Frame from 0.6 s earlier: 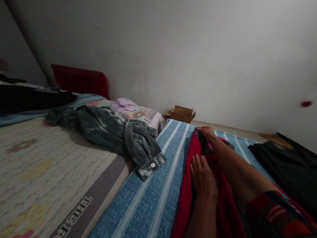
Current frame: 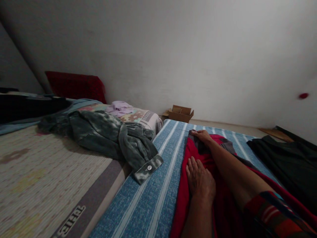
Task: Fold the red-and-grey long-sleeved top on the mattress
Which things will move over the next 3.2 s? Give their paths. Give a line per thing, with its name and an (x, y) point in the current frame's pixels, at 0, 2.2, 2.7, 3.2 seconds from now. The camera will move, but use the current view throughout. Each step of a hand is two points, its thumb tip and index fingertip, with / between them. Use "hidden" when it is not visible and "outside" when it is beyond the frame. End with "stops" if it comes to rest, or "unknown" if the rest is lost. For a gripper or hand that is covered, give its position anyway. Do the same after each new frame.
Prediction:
right hand: (191, 133)/(193, 137) (195, 127)/(195, 132) (196, 133)/(196, 136) (198, 134)/(200, 135)

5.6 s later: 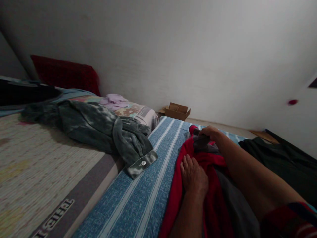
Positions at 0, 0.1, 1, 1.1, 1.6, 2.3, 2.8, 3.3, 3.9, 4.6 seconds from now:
left hand: (199, 167)/(193, 158) (199, 167)/(193, 158) (198, 167)/(193, 158) (198, 167)/(193, 159) (199, 167)/(193, 159) (198, 167)/(193, 159) (198, 167)/(193, 159) (199, 167)/(193, 158) (200, 167)/(193, 158) (201, 152)/(197, 149)

